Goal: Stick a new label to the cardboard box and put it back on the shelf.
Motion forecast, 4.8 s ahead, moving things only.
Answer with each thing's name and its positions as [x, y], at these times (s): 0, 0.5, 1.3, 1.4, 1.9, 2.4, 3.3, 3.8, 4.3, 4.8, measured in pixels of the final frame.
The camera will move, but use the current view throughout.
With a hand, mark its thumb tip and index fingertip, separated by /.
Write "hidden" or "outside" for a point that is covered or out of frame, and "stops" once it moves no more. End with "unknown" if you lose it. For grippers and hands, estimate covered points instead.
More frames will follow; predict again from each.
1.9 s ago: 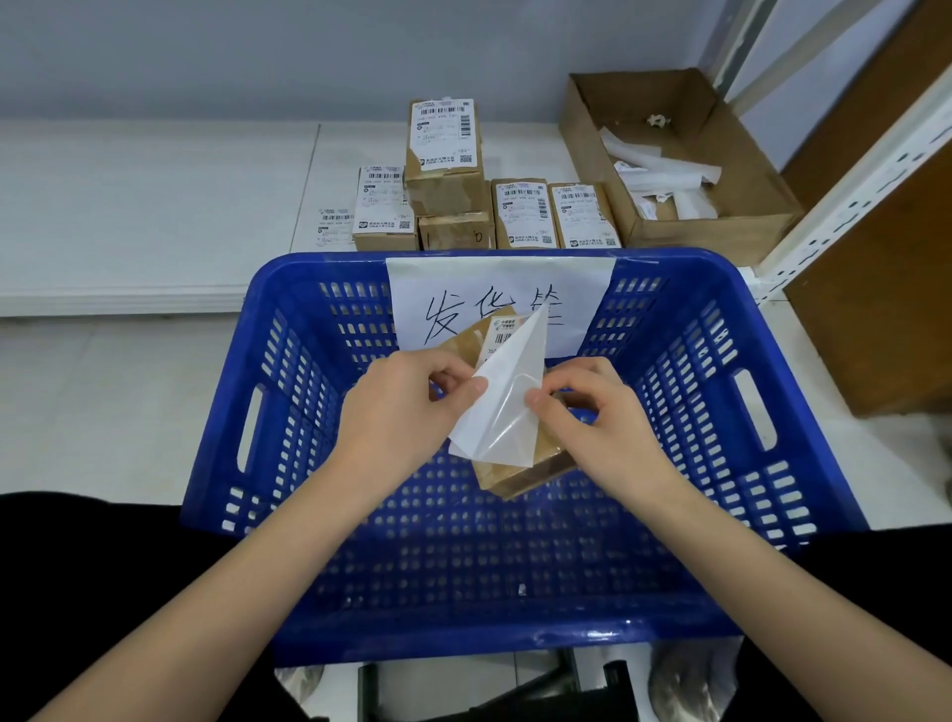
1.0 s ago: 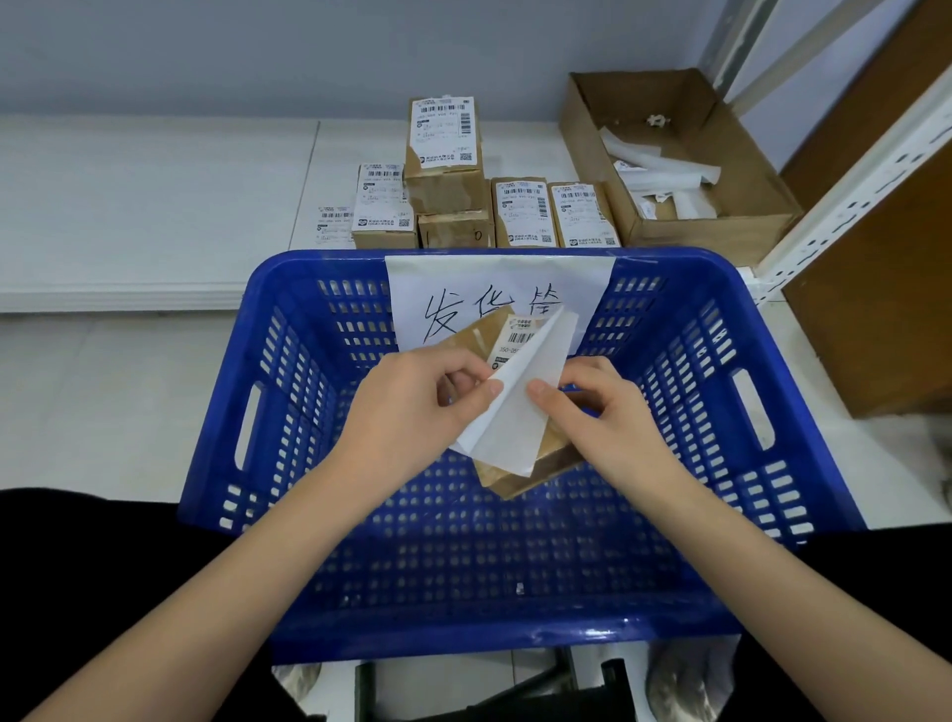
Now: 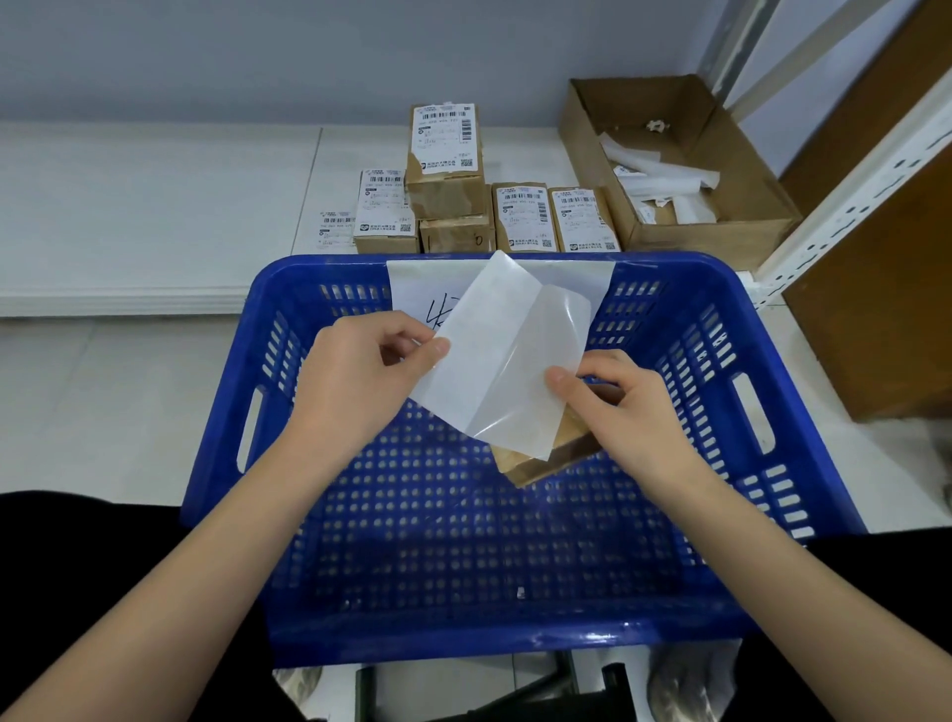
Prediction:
taped cardboard box: [531, 396] [537, 389] [539, 379] [534, 377] [511, 383] [515, 361] [604, 262] [626, 207] [606, 192] [605, 209]
new white shipping label: [473, 342] [449, 328] [436, 297] [450, 299] [480, 311] [501, 302] [604, 216] [631, 165] [607, 143] [607, 165]
translucent label backing paper: [533, 377] [534, 369] [540, 368] [534, 369] [537, 374] [551, 364] [704, 223] [716, 165] [668, 192] [676, 215]
left hand: [443, 337]/[440, 341] [408, 312]/[405, 316] [396, 300]/[395, 304] [407, 302]/[408, 305] [439, 316]/[434, 321] [456, 304]/[441, 281] [577, 213]/[550, 197] [604, 155]/[581, 145] [586, 133]/[567, 132] [587, 157]/[563, 150]
right hand: [550, 368]/[544, 376] [562, 361]/[556, 370] [566, 359]/[557, 363] [558, 363]/[549, 368] [554, 371]/[539, 372] [569, 356]/[548, 354] [746, 202]/[752, 172] [756, 136]/[763, 117] [684, 192]/[689, 179] [690, 213]/[686, 220]

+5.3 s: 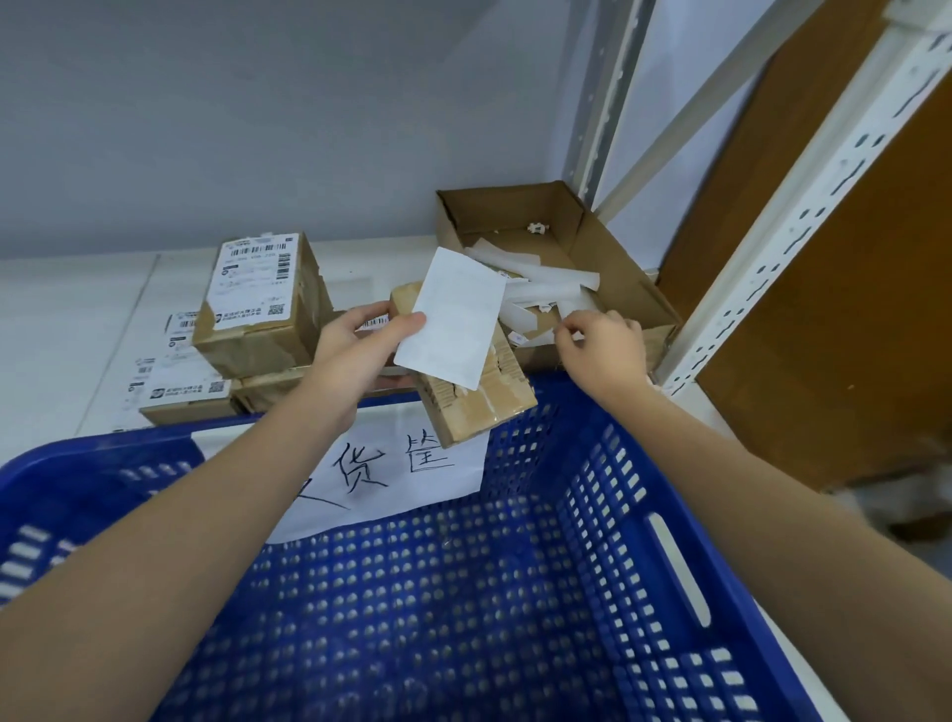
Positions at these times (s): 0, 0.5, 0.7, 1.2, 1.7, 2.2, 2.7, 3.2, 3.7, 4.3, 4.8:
taped cardboard box: [463, 365] [445, 462] [426, 531] outside [302, 665] [320, 656] [320, 655] [300, 654] [298, 652] [331, 652] [348, 624]
new white shipping label: [452, 317] [436, 396] [417, 448] [280, 616] [193, 561] [222, 557] [231, 585] [150, 574] [119, 590] [200, 564] [164, 557]
left hand: [419, 316]/[396, 306] [393, 392]/[369, 367] [364, 446]/[348, 414] [192, 630]/[221, 567] [121, 596]/[195, 568] [148, 594]/[221, 564] [150, 598]/[238, 577] [79, 585]/[214, 553] [63, 585]/[162, 581] [119, 595]/[223, 547] [125, 640]/[114, 681]
right hand: [566, 323]/[559, 333] [511, 412]/[492, 393] [462, 507]/[459, 446] outside/[343, 616] [355, 681]/[362, 553] [349, 676]/[373, 563] [336, 692]/[401, 570] [396, 614]/[365, 583] [393, 629]/[394, 545] [374, 645]/[339, 591] [343, 606]/[328, 623]

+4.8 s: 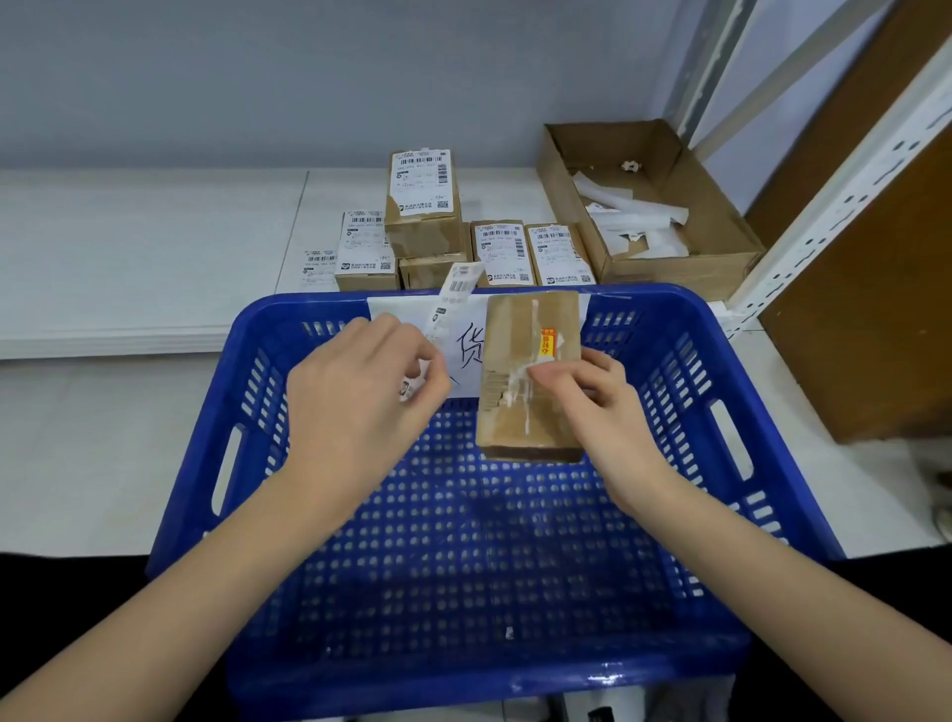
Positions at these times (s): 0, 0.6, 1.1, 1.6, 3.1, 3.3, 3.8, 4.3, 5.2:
taped cardboard box: [530, 377] [508, 396] [510, 407] [506, 422] [474, 394] [475, 393] [476, 397] [478, 401] [489, 417]
new white shipping label: [448, 310] [489, 345] [497, 356] [474, 387] [473, 389] [475, 390] [476, 393] [478, 398] [491, 417]
left hand: [428, 350]/[421, 371] [457, 376]/[461, 402] [536, 413]/[452, 343] [455, 367]/[445, 372] [444, 380]/[453, 387] [446, 380]/[454, 387] [446, 384]/[452, 391] [449, 391]/[453, 397] [463, 407]/[462, 407]
right hand: [526, 367]/[519, 373] [507, 376]/[502, 358] [516, 380]/[502, 369] [510, 412]/[487, 390] [524, 403]/[519, 410] [521, 410]/[520, 417] [521, 408]/[521, 421] [519, 412]/[521, 424] [499, 454]/[549, 313]

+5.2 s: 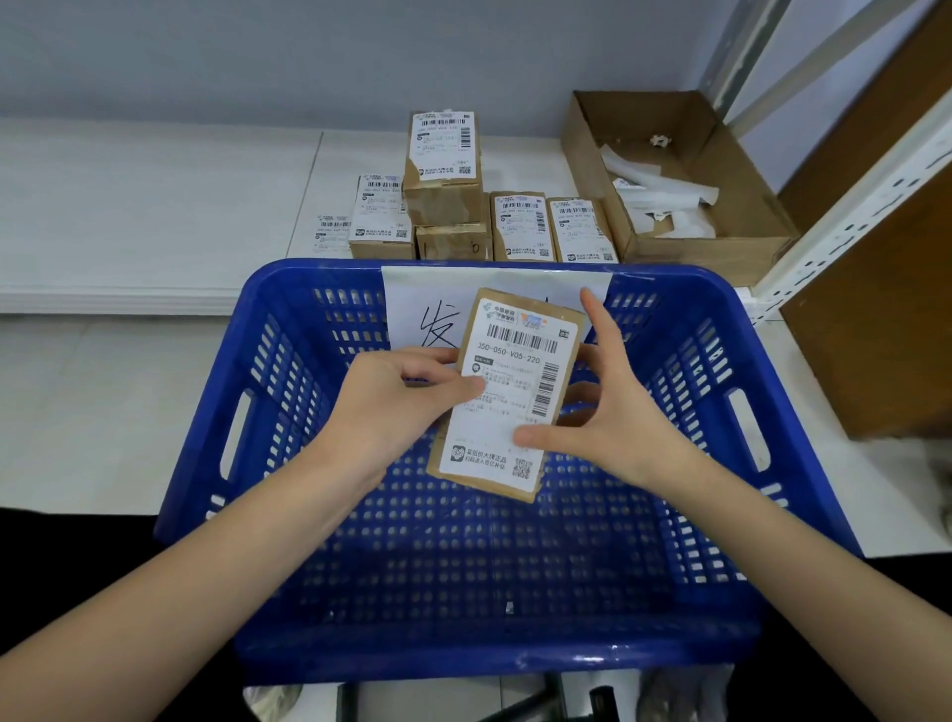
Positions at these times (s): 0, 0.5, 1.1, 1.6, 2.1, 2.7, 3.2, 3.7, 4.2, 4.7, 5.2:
taped cardboard box: [507, 395] [518, 424] [496, 405] [506, 397] [501, 402] [499, 401] [509, 385] [522, 366] [493, 392] [524, 424] [516, 347]
new white shipping label: [509, 395] [520, 424] [498, 403] [506, 392] [498, 402] [501, 400] [509, 385] [521, 365] [496, 390] [527, 424] [524, 344]
left hand: [480, 382]/[480, 383] [494, 408]/[493, 413] [468, 382]/[470, 388] [474, 372]/[474, 384] [460, 377]/[403, 359] [523, 390]/[496, 303] [562, 484]/[523, 375] [518, 439]/[516, 389] [473, 442]/[438, 332] [498, 465]/[490, 346] [512, 378]/[476, 293]
right hand: [516, 432]/[576, 288] [578, 342]/[566, 347] [510, 483]/[562, 321] [527, 390]/[560, 305] [521, 406]/[558, 320] [514, 411]/[548, 319] [535, 388]/[562, 316] [550, 371]/[570, 303] [524, 399]/[543, 329] [589, 329]/[578, 367] [491, 418]/[546, 325]

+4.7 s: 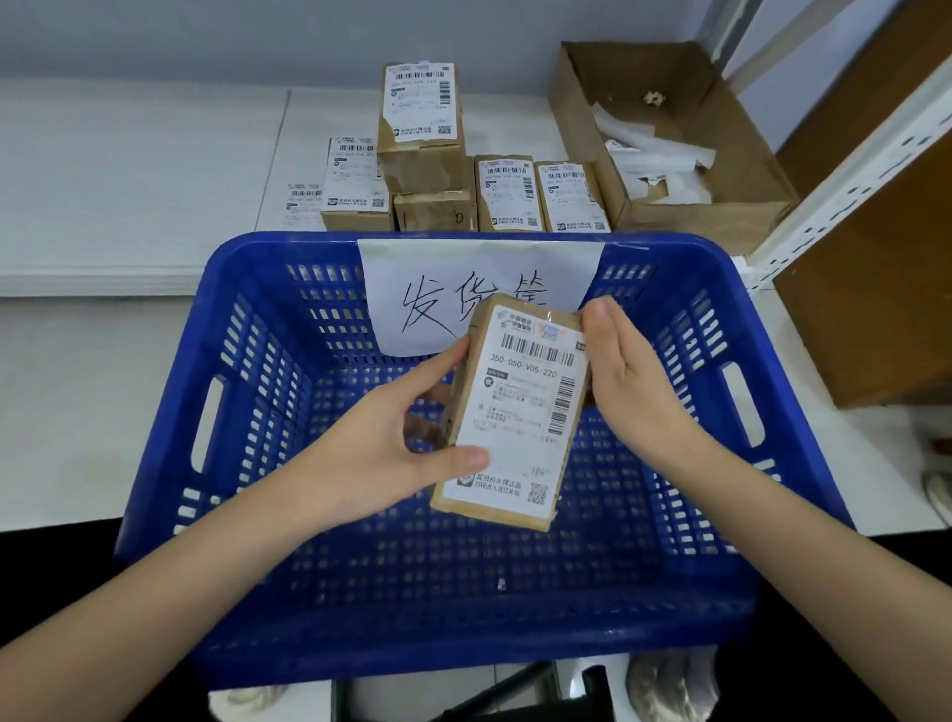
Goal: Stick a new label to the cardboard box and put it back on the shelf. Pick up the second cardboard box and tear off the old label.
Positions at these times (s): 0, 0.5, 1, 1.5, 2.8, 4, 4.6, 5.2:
taped cardboard box: [513, 411] [504, 326] [531, 299] [545, 210] [515, 158] [515, 171] stops
new white shipping label: [516, 411] [512, 323] [542, 293] [549, 198] [515, 146] [517, 157] stops
cardboard box with old label: [421, 124] [421, 124] [421, 124] [423, 114] [434, 110] [478, 233] [530, 471] [508, 394]
left hand: [486, 455]/[476, 327] [500, 360]/[460, 267] [510, 318]/[500, 252] [449, 168]/[399, 139] [479, 148]/[413, 105] [512, 286]/[449, 231] [462, 491]/[496, 327] [488, 444]/[474, 294]
right hand: [582, 306]/[570, 347] [478, 404]/[535, 302] [474, 372]/[570, 261] [499, 265]/[578, 176] [478, 186]/[535, 145] [508, 220]/[515, 213] [545, 413]/[522, 392] [549, 386]/[543, 343]

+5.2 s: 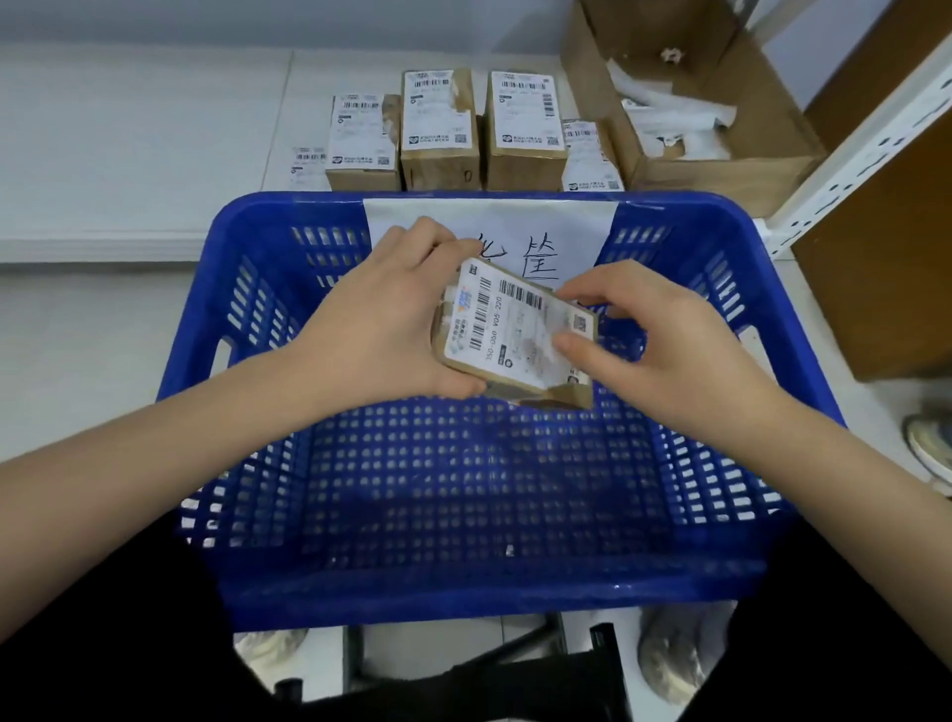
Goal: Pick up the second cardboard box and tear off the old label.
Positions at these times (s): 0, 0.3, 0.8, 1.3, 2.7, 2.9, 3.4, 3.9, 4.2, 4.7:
cardboard box with old label: [516, 333] [541, 331] [532, 366] [542, 358] [551, 348] [545, 357] [546, 361] [547, 358] [549, 365] [560, 368]
left hand: [495, 391]/[481, 242] [530, 389]/[499, 249] [487, 433]/[458, 299] [497, 403]/[473, 304] [522, 402]/[485, 287] [520, 402]/[484, 300] [509, 431]/[483, 310] [524, 408]/[487, 304] [523, 412]/[484, 294] [528, 419]/[498, 311]
right hand: [559, 331]/[553, 291] [525, 366]/[536, 351] [480, 395]/[503, 386] [502, 385]/[514, 390] [516, 374]/[522, 394] [488, 375]/[529, 403] [500, 378]/[534, 398] [518, 363]/[543, 401] [498, 361]/[539, 395] [514, 368]/[543, 396]

